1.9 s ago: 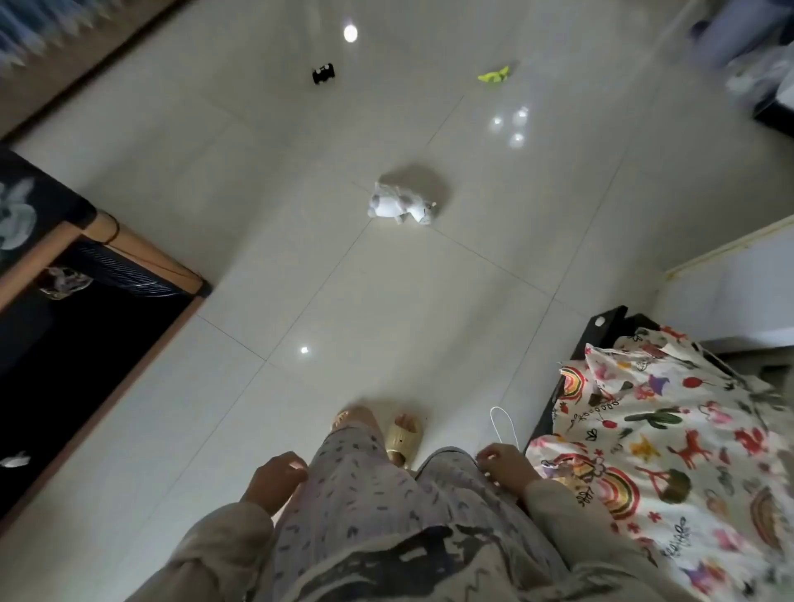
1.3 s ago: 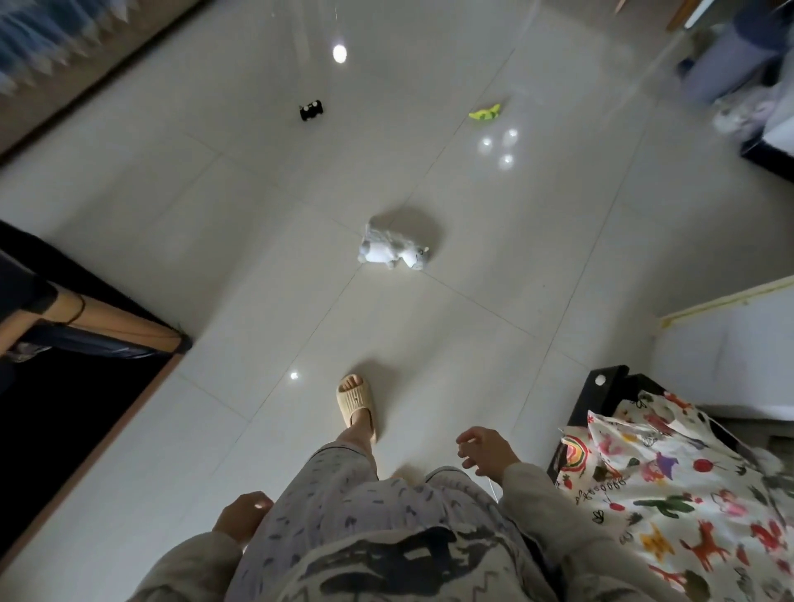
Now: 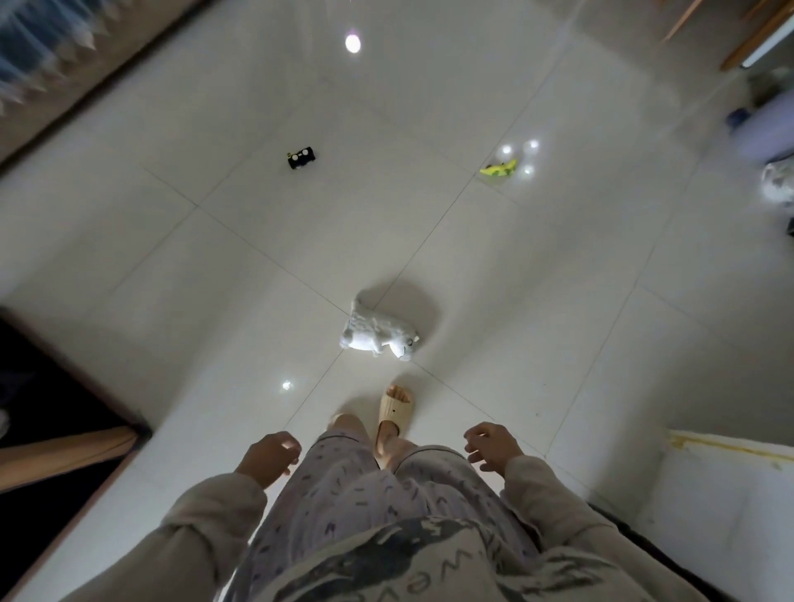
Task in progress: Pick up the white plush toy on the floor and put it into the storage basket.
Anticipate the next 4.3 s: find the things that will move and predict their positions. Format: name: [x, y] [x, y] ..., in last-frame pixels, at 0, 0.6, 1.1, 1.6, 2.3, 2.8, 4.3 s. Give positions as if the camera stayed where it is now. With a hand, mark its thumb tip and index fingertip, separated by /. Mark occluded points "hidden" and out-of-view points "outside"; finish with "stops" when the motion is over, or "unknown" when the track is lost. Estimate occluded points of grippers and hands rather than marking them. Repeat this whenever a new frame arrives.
white plush toy: [378, 331] [378, 331] [378, 331] [379, 335] [379, 326] [372, 302] outside
left hand: [293, 455]/[299, 460] [304, 377]/[308, 382] [339, 335]/[339, 338] [354, 327]/[349, 329] [314, 313]/[318, 310] [291, 307]/[292, 296] outside
right hand: [473, 440]/[466, 443] [448, 411]/[442, 412] [418, 340]/[414, 342] [412, 337]/[416, 339] [447, 337]/[452, 332] [470, 314]/[468, 300] outside

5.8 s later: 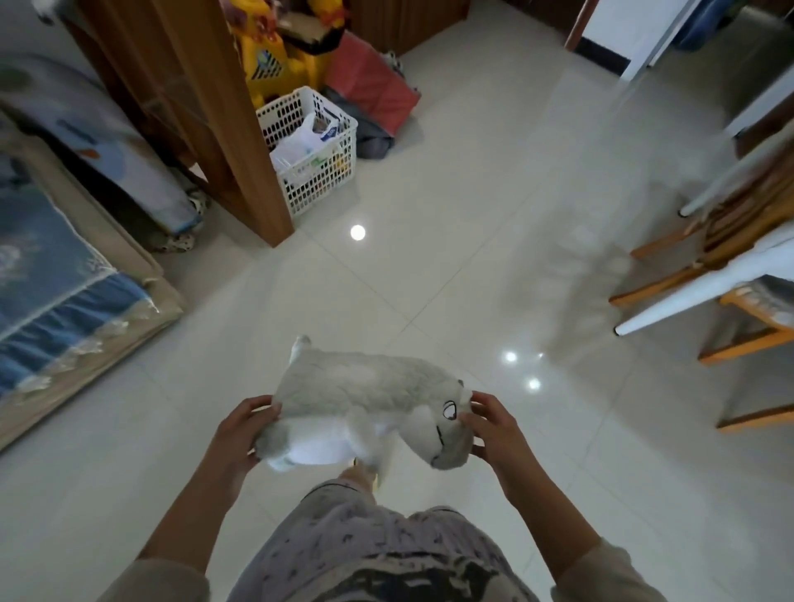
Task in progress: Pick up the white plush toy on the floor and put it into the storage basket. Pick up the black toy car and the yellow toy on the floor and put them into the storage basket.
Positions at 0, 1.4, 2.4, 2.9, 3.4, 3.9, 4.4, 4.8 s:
white plush toy: [362, 403] [360, 117] [322, 30] [308, 56] [294, 138] [289, 152] stops
left hand: [278, 410]/[283, 403] [312, 106]/[313, 107] [288, 24]/[291, 16] [276, 53]/[277, 54] [270, 141]/[271, 146] [281, 159]/[283, 163] [296, 105]/[300, 104] [297, 98]/[303, 106]
right hand: [462, 414]/[458, 398] [417, 80]/[413, 84] outside/[353, 1] [340, 21]/[335, 21] [321, 111]/[319, 112] [312, 136]/[309, 136] [349, 88]/[351, 95] [365, 56]/[364, 58]

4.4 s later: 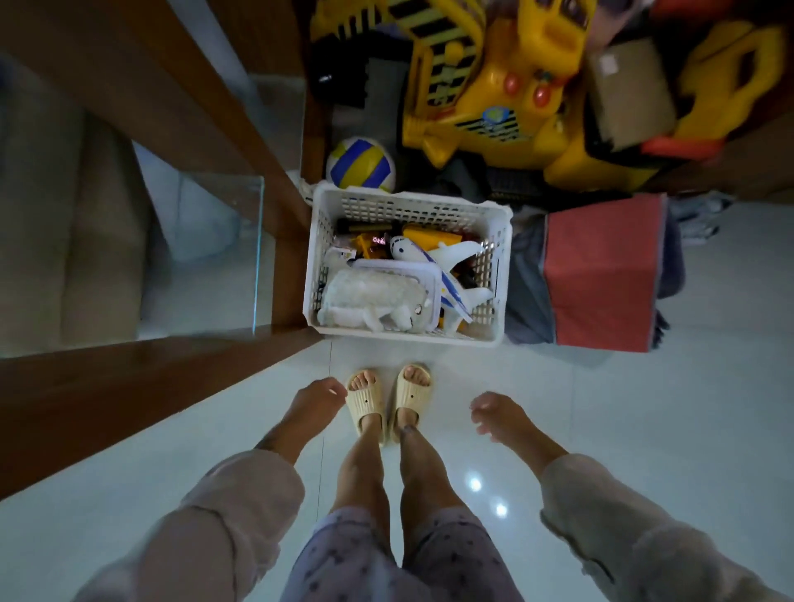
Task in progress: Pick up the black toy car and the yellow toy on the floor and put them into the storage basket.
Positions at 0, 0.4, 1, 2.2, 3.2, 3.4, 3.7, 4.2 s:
left hand: [339, 398]/[349, 399] [275, 494]/[287, 492] [227, 530]/[243, 524] outside outside outside outside outside
right hand: [473, 414]/[471, 415] [510, 497]/[503, 494] [519, 468]/[515, 482] outside outside outside outside outside

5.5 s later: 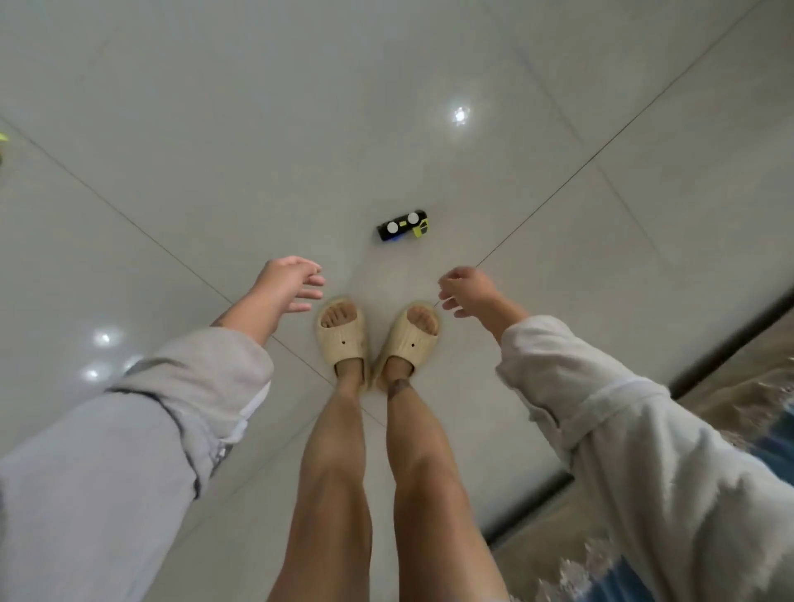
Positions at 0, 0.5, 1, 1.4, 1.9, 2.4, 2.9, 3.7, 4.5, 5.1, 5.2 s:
black toy car: [403, 226] [401, 223] [461, 347] outside outside [337, 428] outside hidden outside [13, 39] outside
left hand: [314, 265]/[321, 269] [289, 283]/[297, 283] [269, 267]/[276, 271] outside outside outside unknown
right hand: [445, 286]/[440, 286] [392, 216]/[415, 223] [461, 361]/[467, 312] outside/[652, 547] outside [311, 461]/[265, 292] unknown

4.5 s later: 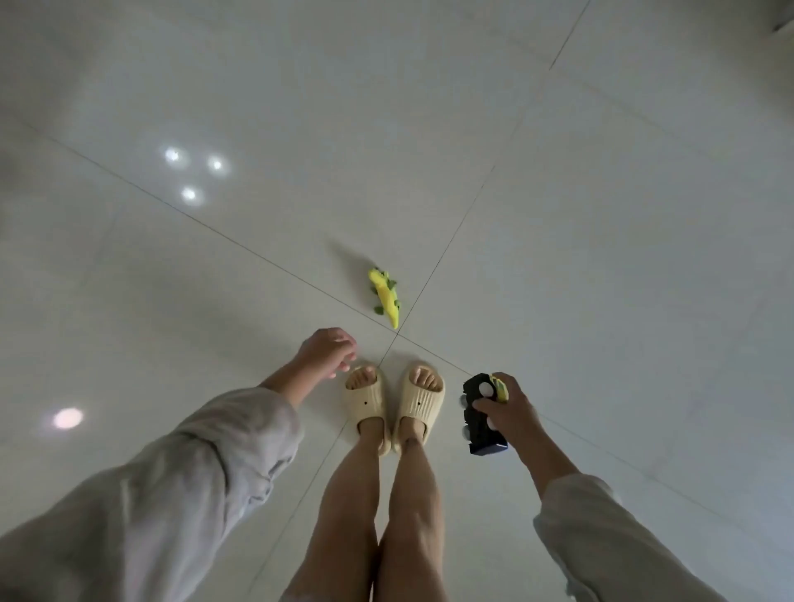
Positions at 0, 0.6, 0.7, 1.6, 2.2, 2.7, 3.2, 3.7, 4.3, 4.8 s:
black toy car: [484, 413] [459, 353] [462, 354] [582, 598] [468, 497] [197, 434] outside outside outside outside
yellow-green toy: [385, 297] [386, 290] [382, 294] outside outside outside outside outside outside outside
left hand: [352, 346]/[357, 348] [400, 302]/[398, 292] [396, 305]/[394, 297] outside outside outside outside outside outside outside
right hand: [477, 407]/[487, 379] [454, 350]/[461, 334] [456, 351]/[464, 334] outside/[555, 499] [450, 518]/[427, 443] [172, 457]/[154, 388] outside outside outside outside

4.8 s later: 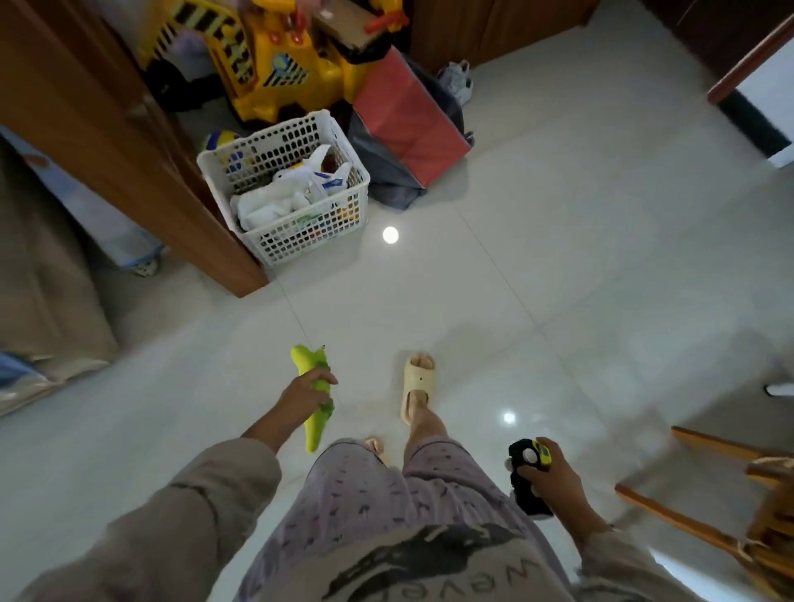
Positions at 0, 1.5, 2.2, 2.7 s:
black toy car: [530, 477] [396, 165] [337, 169] [322, 183]
yellow-green toy: [315, 392] [243, 185] [291, 195] [306, 202]
left hand: [322, 399]/[338, 382] [253, 193]/[261, 183] [295, 195]/[291, 196] [297, 206]/[304, 198]
right hand: [519, 473]/[534, 446] [386, 162]/[391, 155] [331, 166]/[337, 161] [318, 185]/[322, 172]

